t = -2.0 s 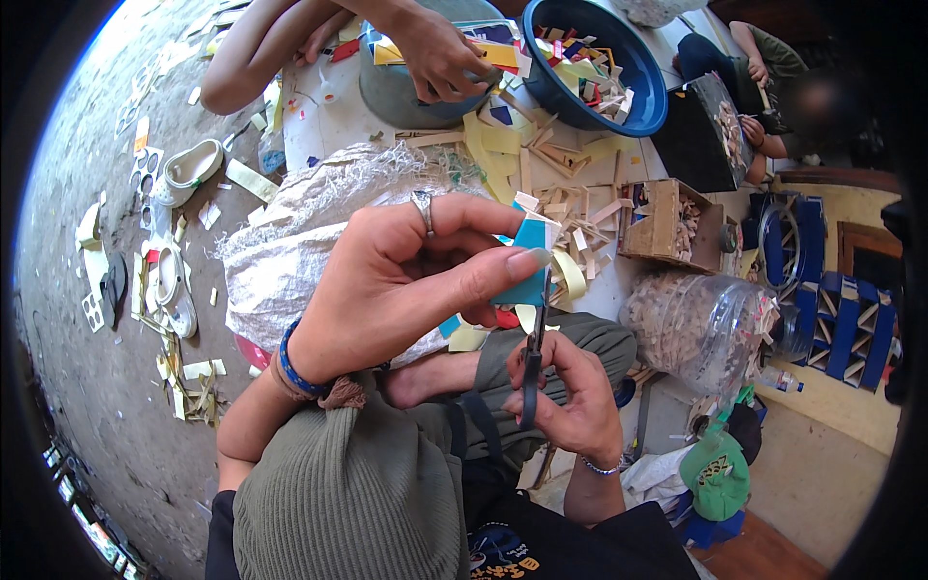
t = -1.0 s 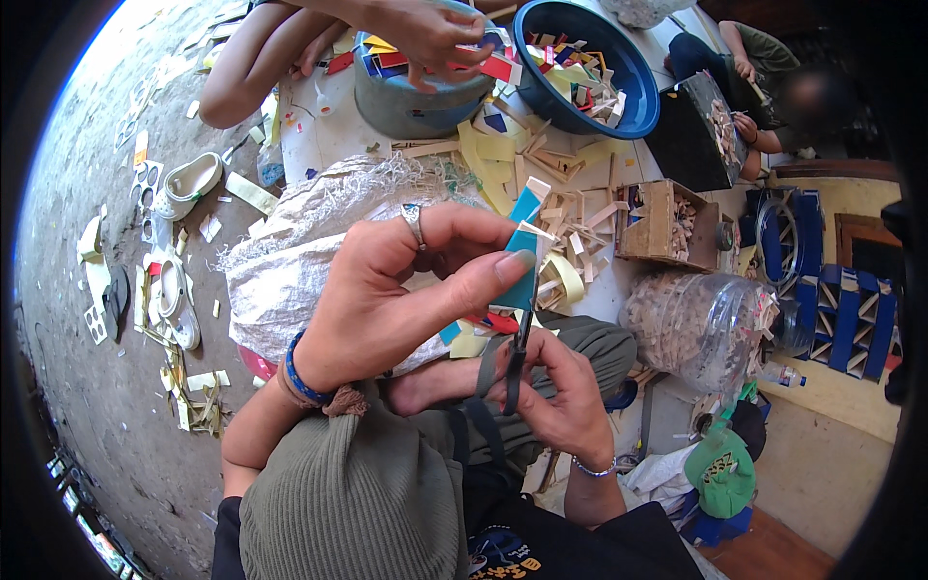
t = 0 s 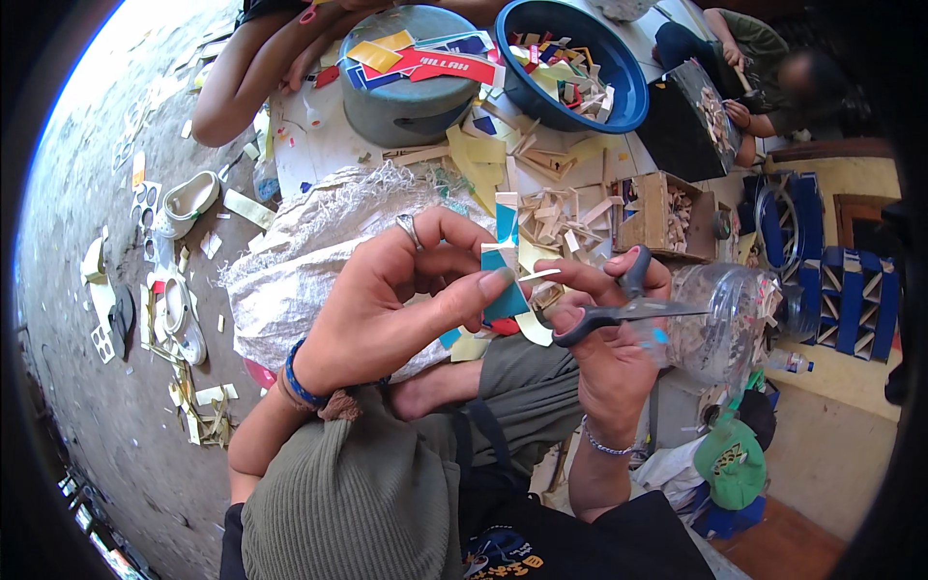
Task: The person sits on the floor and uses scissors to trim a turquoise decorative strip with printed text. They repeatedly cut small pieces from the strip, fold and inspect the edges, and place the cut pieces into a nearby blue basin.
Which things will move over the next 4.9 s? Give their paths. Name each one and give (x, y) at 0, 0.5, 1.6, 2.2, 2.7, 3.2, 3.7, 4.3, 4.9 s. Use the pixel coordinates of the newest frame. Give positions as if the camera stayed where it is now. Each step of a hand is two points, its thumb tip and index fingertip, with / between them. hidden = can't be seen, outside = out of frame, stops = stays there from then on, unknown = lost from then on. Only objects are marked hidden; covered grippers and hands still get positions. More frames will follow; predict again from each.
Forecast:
turquoise BISMILLAH strip on a wooden frame: (505, 254) (493, 247) (475, 232) (499, 256) (493, 262) (484, 282) (451, 235) (460, 238) (463, 235)
scissors with black and pink handles: (632, 310) (610, 270) (488, 329) hidden hidden hidden hidden hidden hidden
left hand: (493, 282)/(491, 256) (470, 238)/(465, 222) (466, 248)/(460, 212) (481, 284)/(484, 252) (484, 292)/(488, 263) (475, 307)/(478, 277) (407, 238)/(406, 215) (416, 241)/(414, 214) (406, 239)/(409, 217)
right hand: (553, 318)/(613, 260) (554, 288)/(590, 261) (497, 337)/(495, 325) (538, 289)/(548, 263) (541, 300)/(548, 273) (549, 268)/(556, 259) (509, 256)/(513, 255) (477, 291)/(476, 279) (470, 311)/(471, 304)

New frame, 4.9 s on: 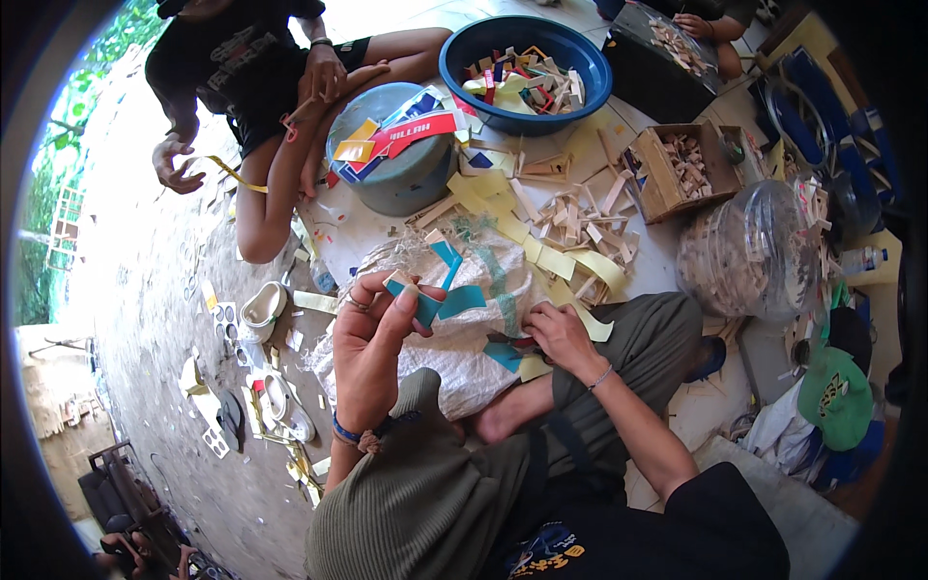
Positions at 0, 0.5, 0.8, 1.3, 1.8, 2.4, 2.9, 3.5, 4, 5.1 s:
turquoise BISMILLAH strip on a wooden frame: (448, 275) (436, 262) (462, 266) (463, 263) (504, 280) (507, 296) (528, 298) (542, 306) (547, 328) (475, 249)
left hand: (401, 295)/(404, 277) (409, 296)/(406, 276) (420, 303)/(417, 282) (442, 332)/(434, 301) (446, 347)/(436, 303) (475, 349)/(459, 322) (483, 360)/(475, 336) (490, 368)/(489, 343) (492, 383)/(495, 384) (450, 341)/(465, 319)
right hand: (530, 331)/(529, 324) (536, 326)/(539, 317) (482, 350)/(475, 321) (485, 339)/(474, 310) (529, 291)/(492, 287) (512, 298)/(488, 294) (516, 314)/(494, 313) (527, 329)/(503, 310) (534, 364)/(507, 350) (533, 305)/(524, 283)

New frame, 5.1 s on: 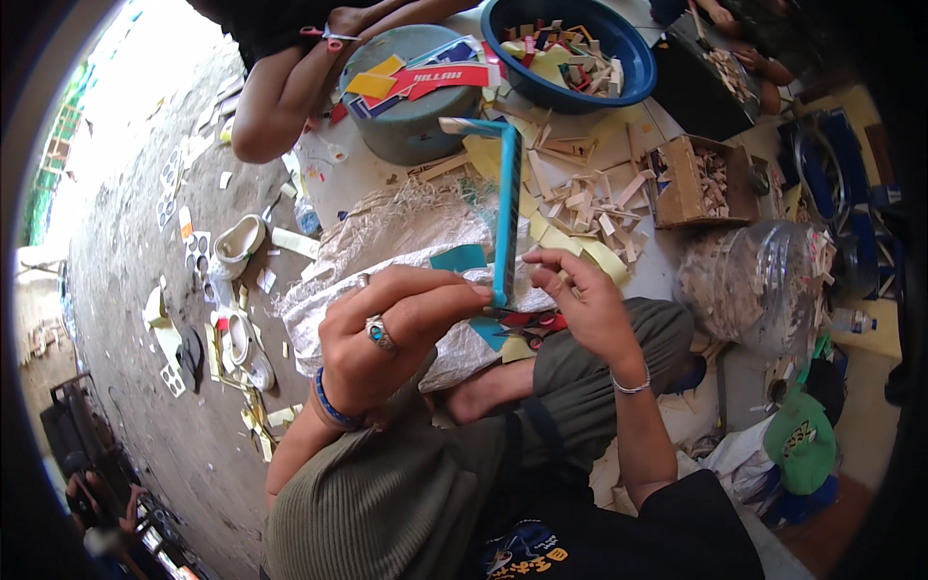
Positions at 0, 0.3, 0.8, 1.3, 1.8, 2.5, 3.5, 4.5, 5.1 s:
turquoise BISMILLAH strip on a wooden frame: (508, 215) (505, 198) (520, 194) (544, 202) (551, 198) (538, 203) (525, 224) (489, 206) (515, 210)
red utility knife: (522, 320) (522, 320) (522, 332) (560, 308) (525, 378) (561, 376) (563, 368) (501, 314) (515, 325)
left hand: (455, 314)/(484, 294) (449, 326)/(467, 297) (484, 367)/(477, 320) (499, 365)/(501, 329) (485, 342)/(497, 311) (467, 330)/(499, 302) (451, 326)/(487, 302) (449, 308)/(477, 304) (475, 314)/(491, 308)
right hand: (538, 287)/(530, 261) (542, 331)/(532, 309) (543, 339)/(545, 323) (582, 318)/(584, 291) (570, 407)/(573, 337) (559, 413)/(574, 347) (554, 420)/(562, 341) (499, 331)/(510, 299) (528, 265)/(493, 234)

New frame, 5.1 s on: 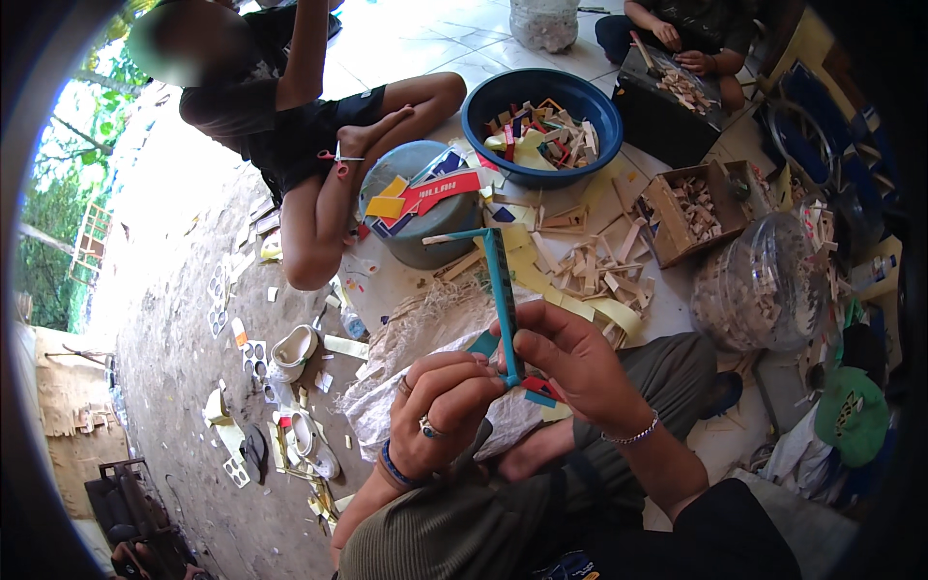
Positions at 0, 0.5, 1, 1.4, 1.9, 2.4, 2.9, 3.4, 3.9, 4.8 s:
turquoise BISMILLAH strip on a wooden frame: (503, 302) (504, 306) (514, 306) (514, 309) (518, 310) (478, 326) (462, 330) (486, 347) (496, 346) (503, 300)
scissors with black and pink handles: (573, 362) (573, 362) (573, 362) (573, 362) (573, 362) (573, 362) (573, 362) (573, 362) (567, 350) (446, 410)
left hand: (492, 384)/(494, 376) (483, 385)/(484, 375) (494, 383)/(475, 370) (495, 379)/(484, 366) (494, 376)/(476, 357) (454, 372)/(427, 351) (426, 374)/(401, 343) (458, 377)/(431, 346) (437, 367)/(430, 333) (446, 330)/(450, 314)
right hand: (519, 340)/(494, 322) (512, 341)/(495, 327) (519, 333)/(505, 322) (515, 335)/(504, 328) (518, 336)/(509, 331) (548, 350)/(537, 336) (578, 389)/(580, 383) (599, 366)/(589, 360) (601, 356)/(593, 351) (502, 430)/(468, 439)

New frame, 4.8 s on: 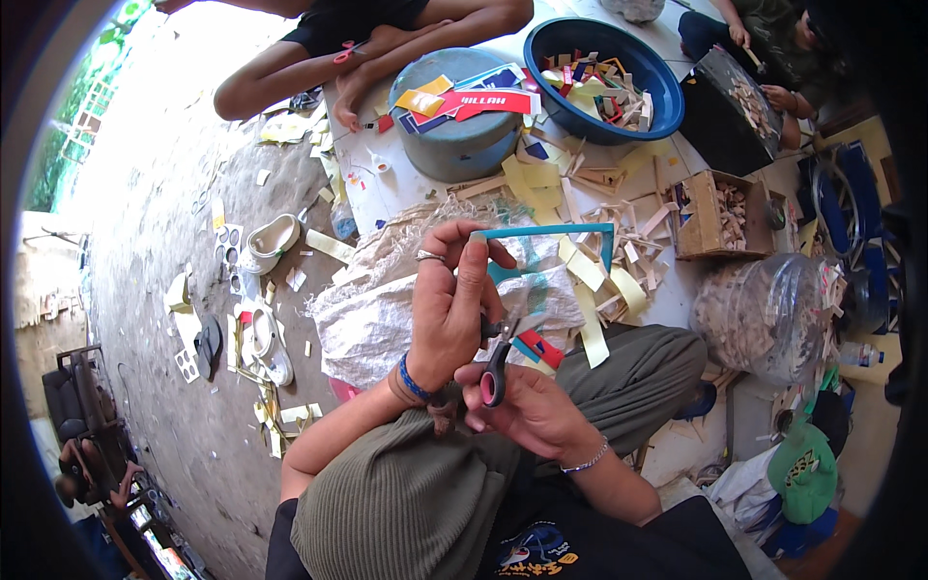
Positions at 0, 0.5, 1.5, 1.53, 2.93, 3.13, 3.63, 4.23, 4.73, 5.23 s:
turquoise BISMILLAH strip on a wooden frame: (545, 231) (541, 241) (539, 243) (538, 241) (506, 219) (504, 218) (504, 218) (526, 235) (552, 278) (528, 310)
scissors with black and pink handles: (503, 345) (516, 347) (507, 355) (508, 354) (494, 340) (493, 340) (496, 339) (493, 329) (492, 349) (584, 400)
left hand: (473, 246)/(478, 229) (485, 275)/(471, 234) (482, 268)/(474, 234) (481, 269)/(472, 233) (452, 262)/(434, 221) (451, 263)/(434, 224) (450, 261)/(434, 222) (463, 278)/(449, 236) (488, 300)/(484, 258) (496, 313)/(484, 264)
right hand: (502, 376)/(461, 378) (545, 367)/(542, 325) (563, 358)/(564, 337) (566, 354)/(568, 332) (548, 339)/(536, 326) (551, 339)/(540, 326) (525, 350)/(513, 339) (468, 364)/(476, 316) (466, 376)/(462, 326) (562, 415)/(579, 387)

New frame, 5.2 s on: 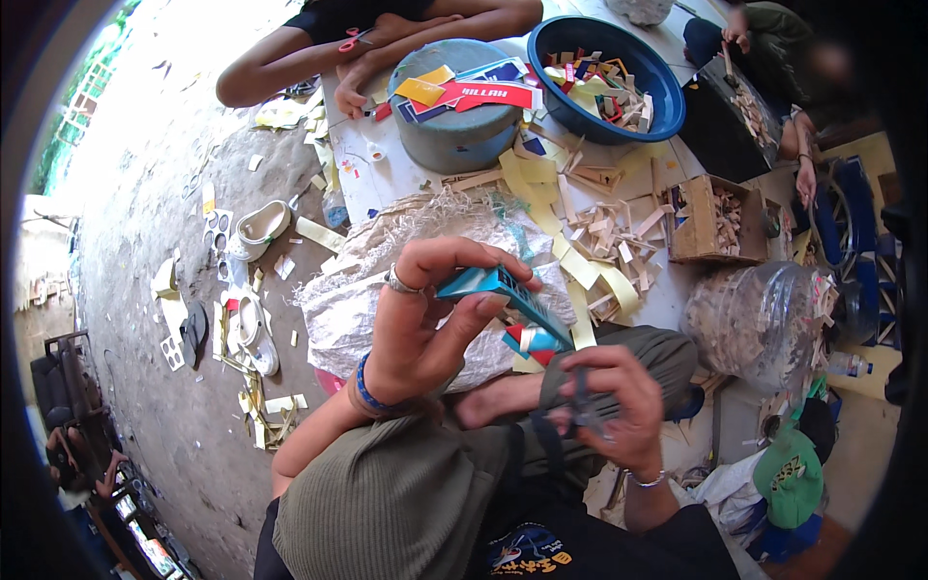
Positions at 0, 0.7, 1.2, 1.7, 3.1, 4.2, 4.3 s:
turquoise BISMILLAH strip on a wooden frame: (528, 304) (505, 325) (504, 339) (505, 351) (503, 348) (495, 338) (490, 330)
scissors with black and pink handles: (583, 399) (519, 364) (518, 368) (522, 363) (529, 363) (526, 320) (522, 323)
left hand: (495, 307)/(484, 256) (472, 304)/(472, 255) (470, 328)/(479, 260) (475, 351)/(492, 282) (479, 360)/(496, 288) (424, 319)/(432, 244) (412, 309)/(421, 237)
right hand: (555, 413)/(573, 385) (518, 397)/(541, 364) (529, 401)/(557, 370) (539, 402)/(574, 376) (542, 391)/(577, 368) (528, 331)/(540, 318) (527, 339)/(538, 326)

